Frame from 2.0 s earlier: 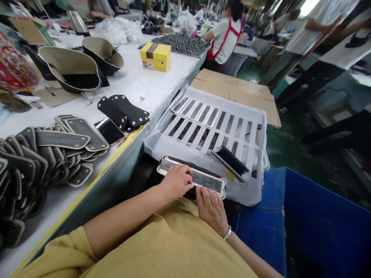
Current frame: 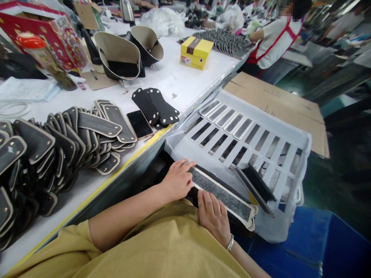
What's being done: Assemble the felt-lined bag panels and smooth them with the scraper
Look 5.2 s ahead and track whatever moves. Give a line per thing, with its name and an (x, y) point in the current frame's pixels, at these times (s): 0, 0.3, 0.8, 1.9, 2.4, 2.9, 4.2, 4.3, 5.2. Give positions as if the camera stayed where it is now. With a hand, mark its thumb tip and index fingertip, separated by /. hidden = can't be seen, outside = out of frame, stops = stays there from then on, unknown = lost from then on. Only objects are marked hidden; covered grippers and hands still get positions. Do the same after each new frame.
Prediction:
black bag with felt-lined panel: (219, 195) (220, 194) (218, 192) (218, 195) (215, 193) (212, 192) (227, 199) (227, 199) (220, 196)
left hand: (193, 183)/(190, 185) (187, 185)/(185, 179) (185, 179)/(184, 180) (194, 189)/(199, 169) (201, 198)/(214, 180) (196, 196)/(210, 175) (213, 208)/(222, 181) (215, 210)/(222, 182) (247, 228)/(255, 205)
right hand: (203, 205)/(199, 194) (200, 202)/(197, 191) (196, 197)/(192, 186) (228, 227)/(229, 209) (216, 208)/(224, 186) (215, 207)/(225, 187) (235, 221)/(240, 193) (233, 219)/(239, 193) (261, 217)/(256, 213)

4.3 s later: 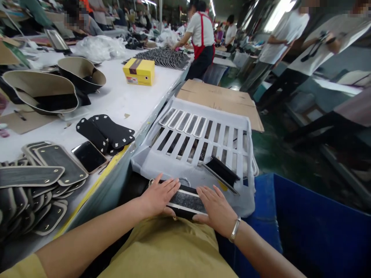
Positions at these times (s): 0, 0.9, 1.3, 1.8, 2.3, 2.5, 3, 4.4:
black bag with felt-lined panel: (187, 200) (180, 200) (180, 199) (182, 199) (182, 197) (182, 199) (180, 200) (178, 199)
yellow plastic scraper: (223, 186) (223, 186) (223, 186) (222, 189) (221, 192) (221, 193) (234, 212) (252, 226)
left hand: (177, 216)/(180, 186) (206, 219)/(210, 195) (197, 213)/(206, 195) (201, 220)/(206, 193) (206, 220)/(210, 193) (206, 224)/(221, 205) (205, 226)/(219, 209) (205, 225)/(218, 208)
right hand: (194, 216)/(196, 190) (224, 201)/(222, 199) (226, 190)/(223, 185) unknown

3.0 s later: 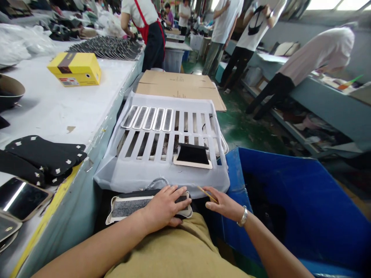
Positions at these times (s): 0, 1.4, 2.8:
yellow plastic scraper: (209, 195) (222, 205) (201, 202)
left hand: (180, 223)/(190, 201) (179, 223)/(189, 201) (178, 222)/(185, 181)
right hand: (206, 201)/(203, 193) (209, 198)/(209, 203) (193, 191)/(196, 194)

